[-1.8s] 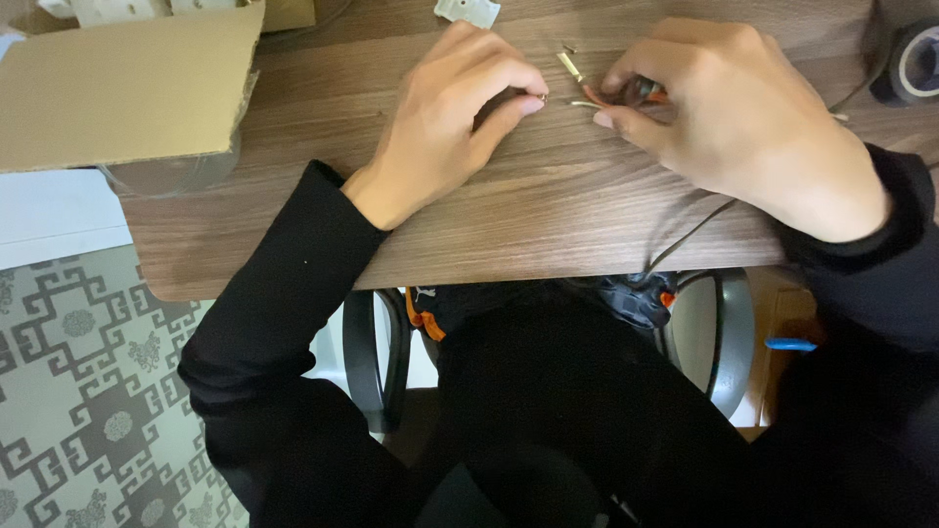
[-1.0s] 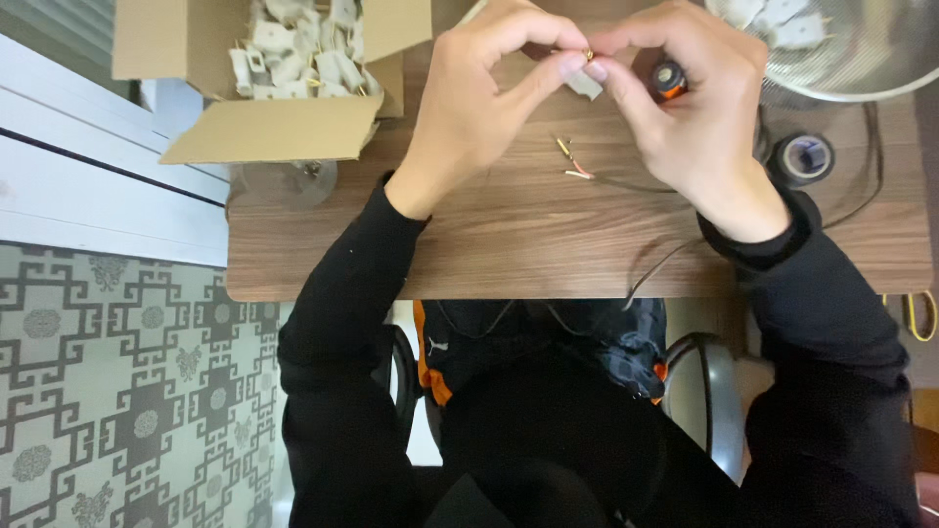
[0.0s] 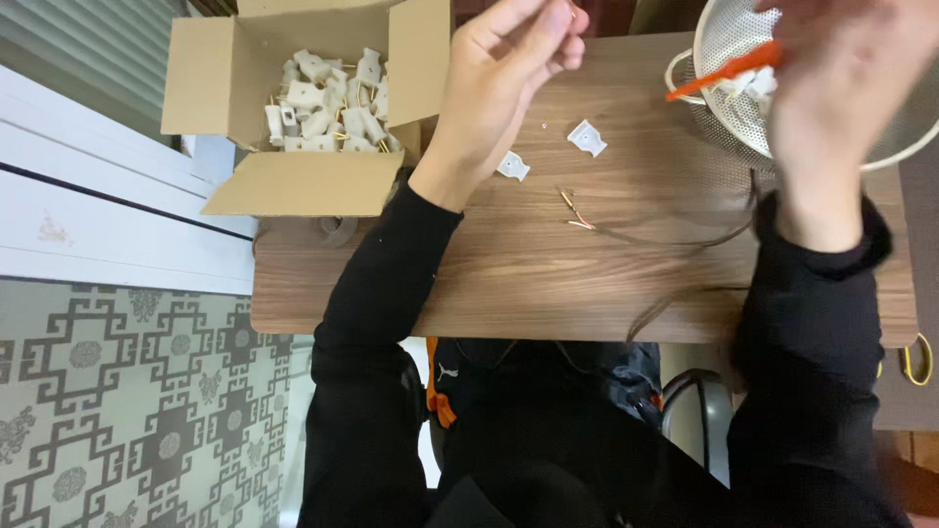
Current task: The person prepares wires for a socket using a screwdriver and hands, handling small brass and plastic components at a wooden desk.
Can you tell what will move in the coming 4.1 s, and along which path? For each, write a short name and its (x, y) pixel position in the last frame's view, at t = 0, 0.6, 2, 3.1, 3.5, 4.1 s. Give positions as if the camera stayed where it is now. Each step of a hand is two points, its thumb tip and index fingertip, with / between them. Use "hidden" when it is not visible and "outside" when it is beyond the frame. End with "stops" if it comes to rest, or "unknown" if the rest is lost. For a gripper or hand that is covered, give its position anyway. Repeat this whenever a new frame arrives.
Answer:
orange screwdriver: (729, 70) (735, 16) (724, 37) (722, 26) (723, 30) (732, 29)
brass plug pin: outside outside outside (565, 1) stops
left hand: (565, 18)/(584, 12) (546, 8)/outside (568, 20)/outside (567, 15)/outside (567, 18)/outside (570, 21)/outside
right hand: (836, 9)/(802, 10) outside/(755, 8) (728, 6)/(778, 17) (735, 18)/(789, 0) (751, 21)/(791, 5) (766, 13)/(794, 7)

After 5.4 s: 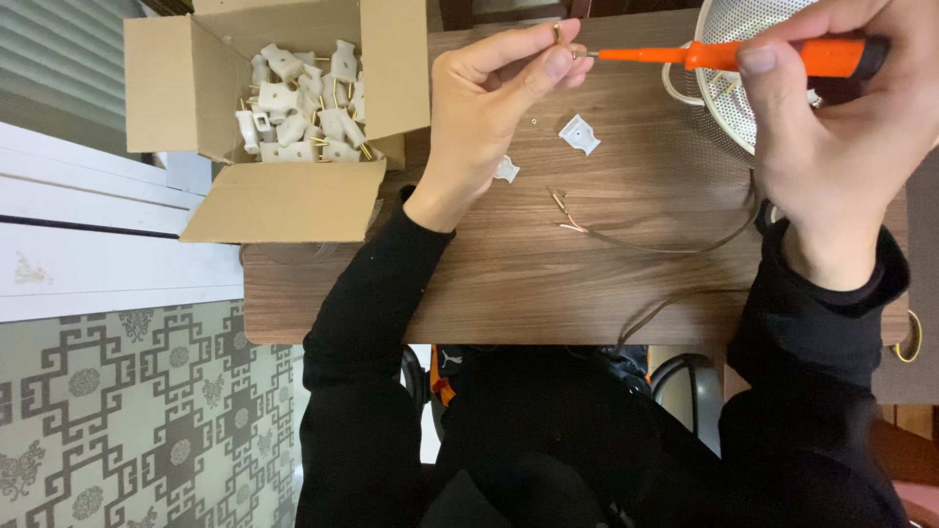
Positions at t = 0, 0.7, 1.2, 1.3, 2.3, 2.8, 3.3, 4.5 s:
orange screwdriver: (734, 57) (776, 20) (847, 21) (839, 23) (647, 185) (656, 193) stops
brass plug pin: (562, 40) (555, 31) (559, 36) (559, 37) hidden hidden hidden (596, 101)
brown cable with stripped ends: (660, 251) (660, 251) (660, 251) (660, 251) (660, 251) (693, 245) (655, 168) (713, 118)
right hand: (759, 27)/(795, 35) outside/(819, 29) outside/(804, 9) outside/(810, 6) (664, 208)/(687, 209) (578, 230)/(590, 220) (626, 172)/(630, 167) (639, 98)/(655, 122)

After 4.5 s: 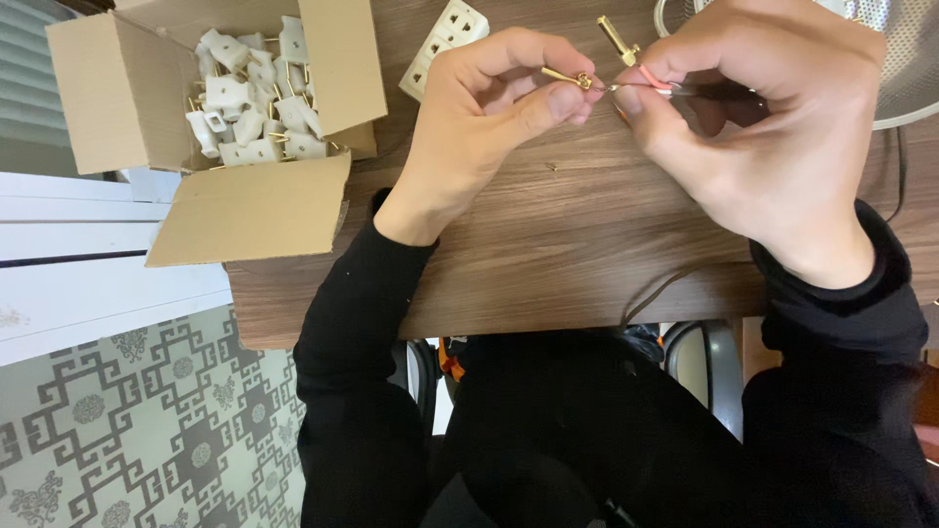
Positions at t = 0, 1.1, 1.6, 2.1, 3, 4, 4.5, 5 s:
orange screwdriver: (652, 172) (652, 172) (652, 172) (652, 172) (650, 143) (757, 32) (739, 69) (733, 61)
brass plug pin: (568, 78) (570, 74) (566, 75) (504, 17) (505, 18) (485, 28) (505, 47) (508, 47)
brown cable with stripped ends: (712, 92) (699, 97) (698, 94) (703, 228) (612, 246) stops
left hand: (580, 97)/(585, 73) (584, 92)/(585, 67) (581, 89)/(583, 68) (524, 36)/(530, 15) (522, 38)/(529, 9) (504, 51)/(501, 18) (522, 63)/(527, 40) (527, 59)/(532, 37)
right hand: (623, 64)/(643, 95) (627, 60)/(644, 91) (621, 59)/(640, 88) (563, 230)/(572, 218) (661, 145)/(687, 139) (796, 47)/(797, 35) (814, 84)/(822, 41) (808, 67)/(824, 21)

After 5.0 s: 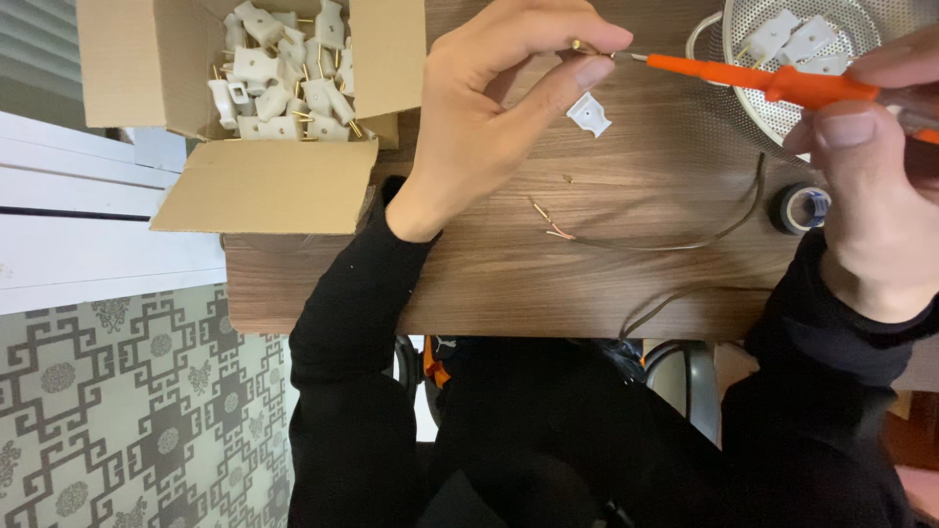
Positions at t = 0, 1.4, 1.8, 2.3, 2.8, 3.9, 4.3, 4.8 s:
brass plug pin: (590, 48) (590, 43) (588, 39) (588, 37) (576, 29) (564, 23) (571, 35) (583, 40)
left hand: (603, 62)/(617, 41) (600, 57)/(613, 42) (600, 55)/(612, 36) (600, 55)/(614, 34) (593, 52)/(598, 36) (586, 45)/(593, 33) (595, 60)/(595, 30) (600, 59)/(609, 34)
right hand: (845, 105)/(857, 68) (851, 95)/(855, 93) (897, 90)/(832, 117) (925, 79)/(835, 107) (868, 81)/(804, 136) (865, 74)/(823, 96) (870, 81)/(848, 88) (889, 75)/(832, 113)

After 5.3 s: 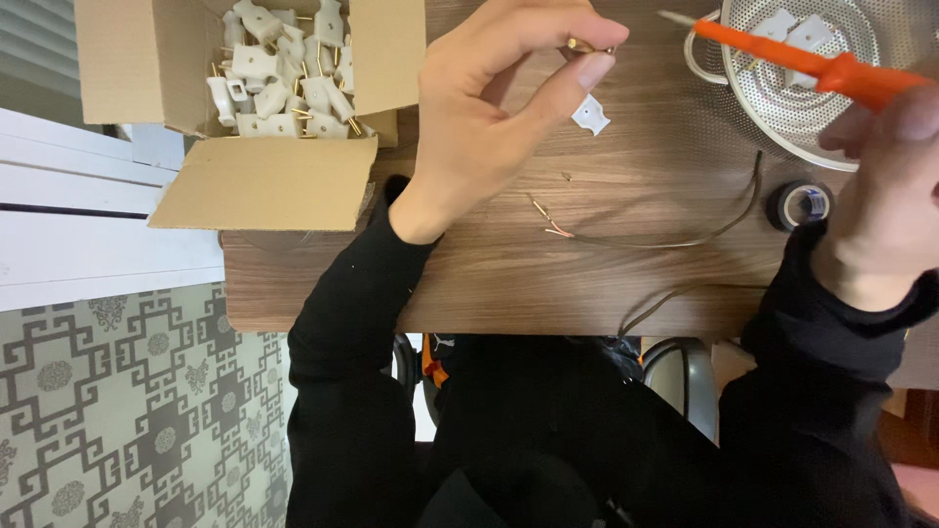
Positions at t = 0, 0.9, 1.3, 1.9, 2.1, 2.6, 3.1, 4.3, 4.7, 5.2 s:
orange screwdriver: (836, 72) (721, 165) (718, 163) (758, 168) (755, 176) (736, 171) (712, 176) (867, 122) (804, 138) (805, 139)
brass plug pin: (585, 47) (612, 85) (618, 91) (626, 94) (626, 109) (633, 97) (635, 81) (615, 64) (623, 67) (623, 68)
left hand: (601, 58)/(612, 35) (633, 111)/(642, 120) (633, 120)/(641, 119) (632, 126)/(632, 83) (632, 139)/(627, 99) (630, 130)/(632, 92) (630, 112)/(628, 77) (609, 93)/(615, 67) (614, 95)/(626, 69) (617, 97)/(625, 68)
right hand: (926, 93)/(837, 128) (664, 70)/(640, 103) (656, 84)/(648, 103) (702, 65)/(674, 105) (684, 80)/(666, 118) (675, 70)/(654, 109) (666, 73)/(649, 92) outside (830, 143)/(772, 166) (830, 134)/(769, 163)

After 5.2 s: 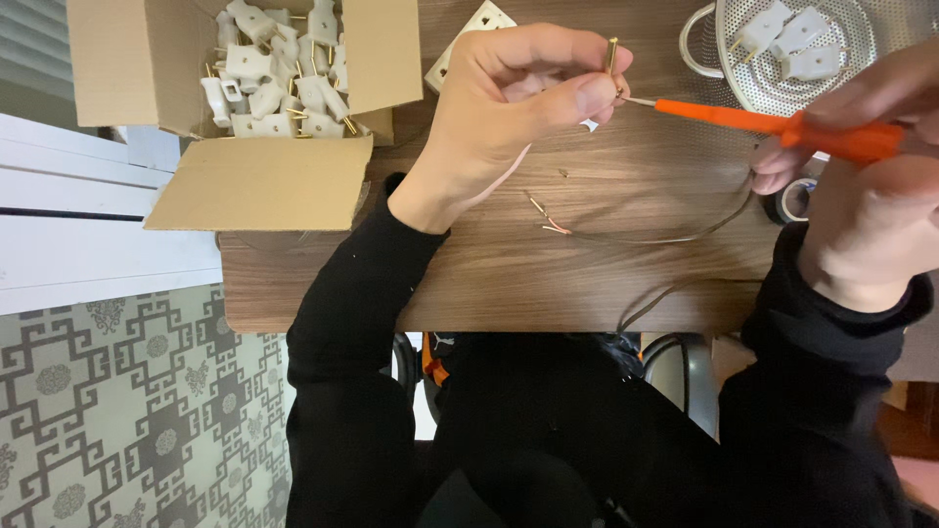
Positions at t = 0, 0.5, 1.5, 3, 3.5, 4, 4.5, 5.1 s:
orange screwdriver: (800, 132) (799, 124) (765, 93) (799, 58) (840, 103) (805, 102) (794, 107) (849, 86)
brass plug pin: (612, 63) (613, 63) (595, 26) (601, 41) (608, 56) (611, 73) stops
left hand: (606, 93)/(613, 64) (607, 88)/(615, 66) (593, 58)/(599, 18) (600, 65)/(610, 47) (591, 60)/(598, 35) (592, 78)/(608, 46) (599, 95)/(615, 60) (611, 89)/(629, 54)
right hand: (825, 127)/(765, 157) (776, 111)/(730, 120) (785, 111)/(828, 136) (923, 41)/(830, 31) (932, 73)/(866, 89) (921, 44)/(821, 83) (879, 45)/(813, 93) (792, 56)/(790, 53)

